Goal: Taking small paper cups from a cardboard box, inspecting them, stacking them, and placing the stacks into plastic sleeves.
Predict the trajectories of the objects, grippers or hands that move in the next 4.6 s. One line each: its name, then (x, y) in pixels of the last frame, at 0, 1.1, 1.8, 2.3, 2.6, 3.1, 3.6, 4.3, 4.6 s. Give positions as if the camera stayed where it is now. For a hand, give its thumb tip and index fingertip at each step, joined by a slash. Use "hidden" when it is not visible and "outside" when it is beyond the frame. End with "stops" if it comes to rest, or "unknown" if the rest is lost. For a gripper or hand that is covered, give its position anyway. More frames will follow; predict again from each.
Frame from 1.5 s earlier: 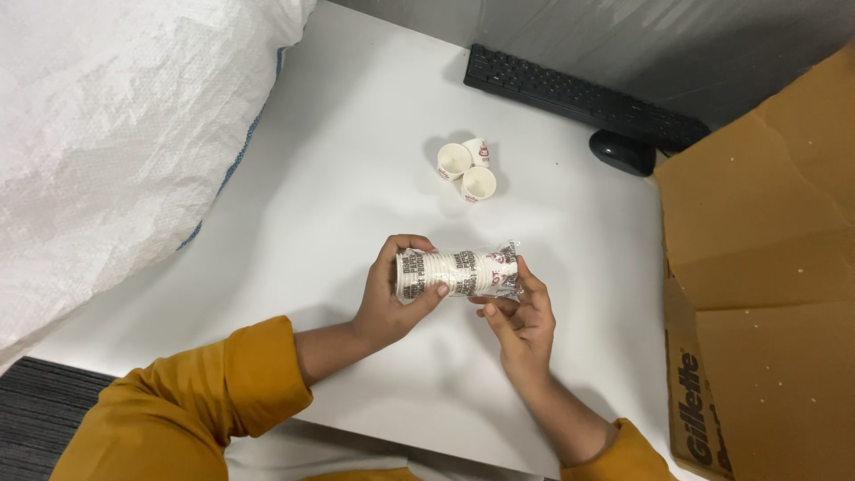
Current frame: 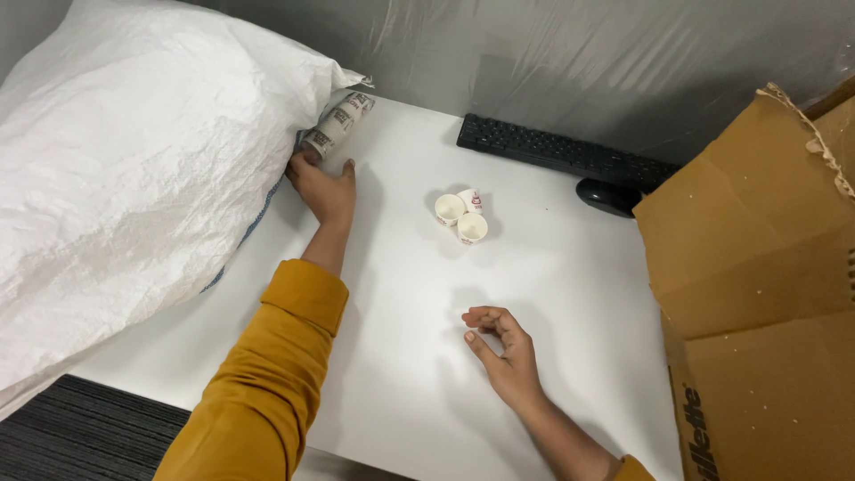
left hand: (352, 161)/(310, 152) (455, 293)/(455, 280) (467, 320)/(472, 318) (473, 326)/(479, 291) (480, 415)/(511, 327) (481, 410)/(508, 325) (265, 330)/(253, 323) (9, 312)/(31, 283) (54, 276)/(73, 251)
right hand: (469, 334)/(471, 314) (461, 329)/(463, 312) (467, 343)/(468, 328) (479, 348)/(478, 291) (468, 339)/(459, 302) (466, 357)/(460, 306) (449, 377)/(444, 316) (437, 377)/(426, 335) (430, 380)/(418, 341)

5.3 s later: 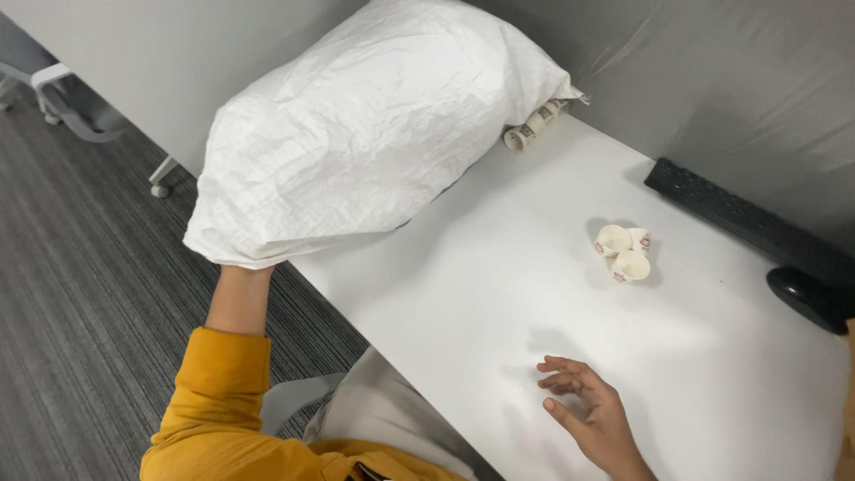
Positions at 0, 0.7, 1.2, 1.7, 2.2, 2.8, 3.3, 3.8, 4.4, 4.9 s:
empty clear printed plastic sleeve: hidden (150, 224) (452, 220) (474, 213) (485, 212) (466, 211) (448, 223) stops
small white paper cup with red print: (631, 267) (631, 267) (631, 267) (631, 267) (631, 267) (631, 267) (631, 267) (631, 267) (631, 267) (621, 298)
left hand: (241, 191)/(256, 175) (104, 259)/(87, 256) (440, 271)/(422, 219) (470, 273)/(470, 238) (456, 231)/(464, 221) (477, 271)/(468, 217) (567, 348)/(605, 297) (594, 302)/(608, 269) (600, 295)/(623, 238) (618, 299)/(617, 297)
right hand: (545, 401)/(545, 362) (553, 405)/(554, 367) (550, 402)/(551, 366) (550, 401)/(551, 366) (552, 401)/(551, 366) (554, 402)/(552, 369) (577, 390)/(588, 380) (623, 352)/(652, 334) (599, 323)/(652, 288) (613, 325)/(660, 295)

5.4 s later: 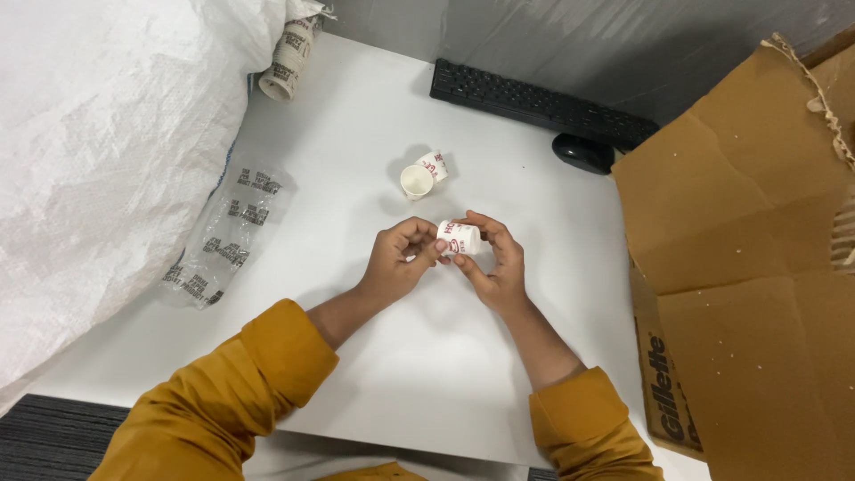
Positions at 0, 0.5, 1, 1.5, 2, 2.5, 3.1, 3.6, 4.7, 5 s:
small white paper cup with red print: (458, 238) (460, 244) (457, 240) (452, 235) (444, 244) (437, 250) (436, 253) (436, 251) hidden hidden
small white paper cup with red print: (417, 180) (417, 180) (417, 180) (417, 180) (417, 180) (417, 180) (415, 180) (452, 220) (452, 240) (447, 240)
left hand: (442, 241)/(441, 240) (452, 263)/(443, 237) (455, 268)/(454, 225) (444, 247)/(454, 225) (435, 233)/(448, 225) (426, 234)/(436, 233) (412, 226)/(415, 181) (434, 228)/(431, 221) (441, 248)/(424, 241) (441, 248)/(427, 238)
right hand: (454, 254)/(469, 216) (471, 252)/(471, 220) (460, 258)/(478, 229) (454, 249)/(471, 219) (460, 240)/(454, 227) (449, 250)/(446, 233) (444, 260)/(443, 231) (468, 240)/(476, 210) (461, 253)/(467, 224) (462, 248)/(460, 217)

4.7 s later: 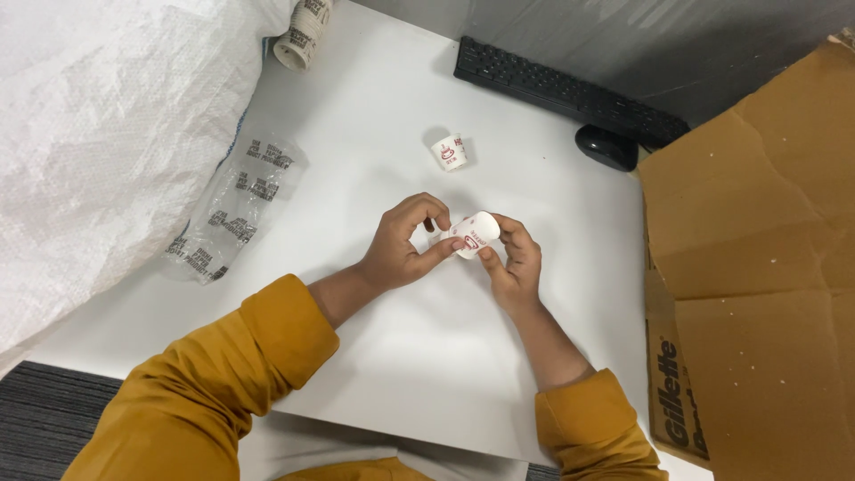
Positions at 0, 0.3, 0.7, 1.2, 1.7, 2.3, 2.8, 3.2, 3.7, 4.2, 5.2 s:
small white paper cup with red print: (474, 234) (470, 233) (459, 234) (452, 244) (449, 256) (449, 256) (449, 256) (449, 256) (449, 256) hidden hidden
small white paper cup with red print: (450, 152) (450, 152) (450, 152) (450, 152) (450, 152) (472, 196) (480, 229) (471, 234) (467, 238) (464, 241) (448, 255)
left hand: (460, 241)/(443, 233) (460, 241)/(446, 230) (455, 243)/(459, 228) (451, 242)/(445, 240) (451, 202)/(444, 151) (447, 200)/(457, 182) (468, 237)/(474, 210) (458, 226)/(474, 209) (457, 221)/(472, 217) (455, 227)/(463, 229) (441, 234)/(450, 231)
right hand: (478, 248)/(485, 219) (479, 243)/(480, 211) (467, 245)/(464, 217) (458, 257)/(456, 227) (478, 251)/(476, 201) (473, 238)/(492, 195) (490, 237)/(505, 223) (485, 240)/(494, 225) (473, 250)/(491, 220) (467, 253)/(480, 226) (448, 276)/(460, 228)

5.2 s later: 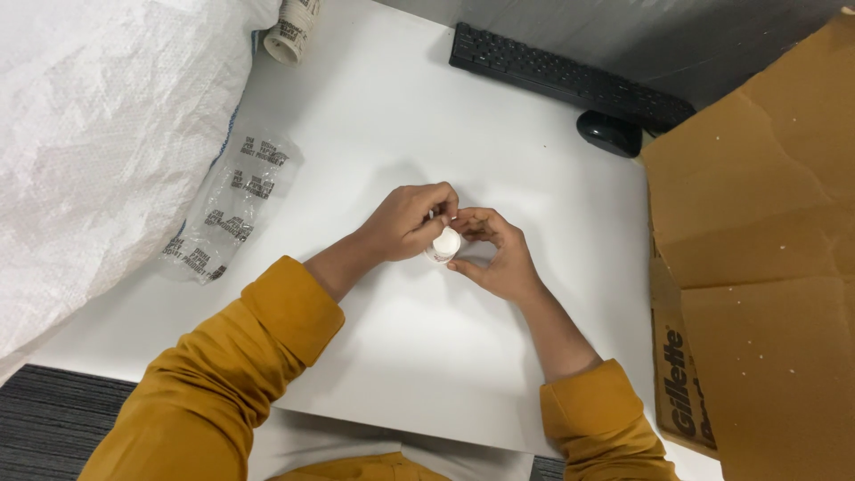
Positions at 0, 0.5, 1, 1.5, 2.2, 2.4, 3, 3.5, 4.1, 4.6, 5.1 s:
small white paper cup with red print: (445, 243) (438, 250) (439, 273) stops
left hand: (436, 222)/(444, 219) (438, 218)/(442, 213) (441, 214)/(444, 212) (440, 228)/(461, 219) (450, 199)/(460, 170) (742, 199)/(793, 116) outside outside outside outside outside
right hand: (445, 264)/(455, 215) (441, 272)/(450, 216) (453, 243)/(450, 218) (460, 230)/(459, 221) (589, 332)/(576, 300) outside outside outside outside outside outside

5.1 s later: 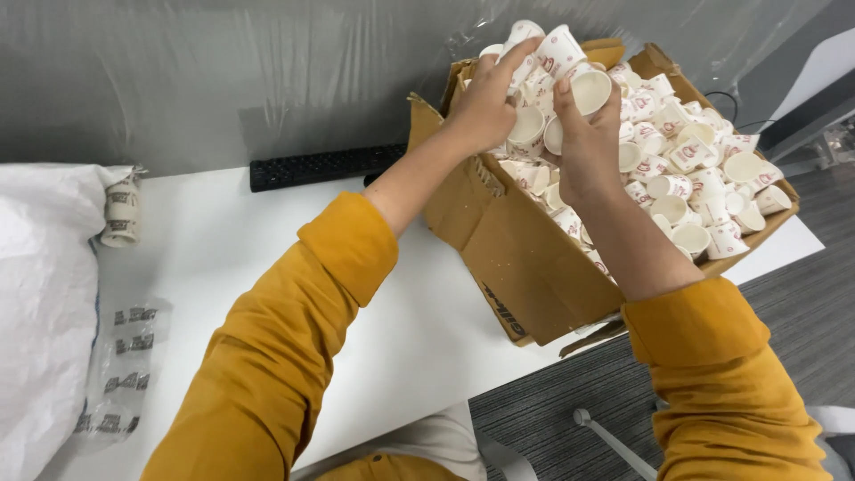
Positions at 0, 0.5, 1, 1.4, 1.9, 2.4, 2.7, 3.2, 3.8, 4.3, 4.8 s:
bunch of white paper cups: (545, 87) (346, 165) (301, 237) (290, 248) (278, 249) (278, 249) (277, 251) (265, 241) (255, 228) (239, 243) (239, 243)
small white paper cup with red print: hidden hidden hidden hidden (332, 257) (332, 257) (321, 250) (328, 240) (297, 261) (316, 258) (292, 283)
left hand: (503, 104)/(538, 41) (319, 178)/(330, 131) (267, 246)/(285, 220) (219, 285)/(200, 256) (280, 323)/(199, 267) (281, 309)/(211, 264) (278, 295)/(217, 253) (254, 269)/(211, 250) (285, 276)/(213, 241) (263, 284)/(227, 264) (298, 304)/(274, 269)
right hand: (565, 83)/(584, 72) (352, 170)/(375, 143) (317, 238)/(323, 217) (340, 245)/(352, 213) (340, 271)/(352, 232) (347, 311)/(359, 272) (315, 297)/(328, 256) (328, 268)/(337, 240) (307, 285)/(306, 267) (325, 268)/(318, 262) (305, 301)/(301, 277)

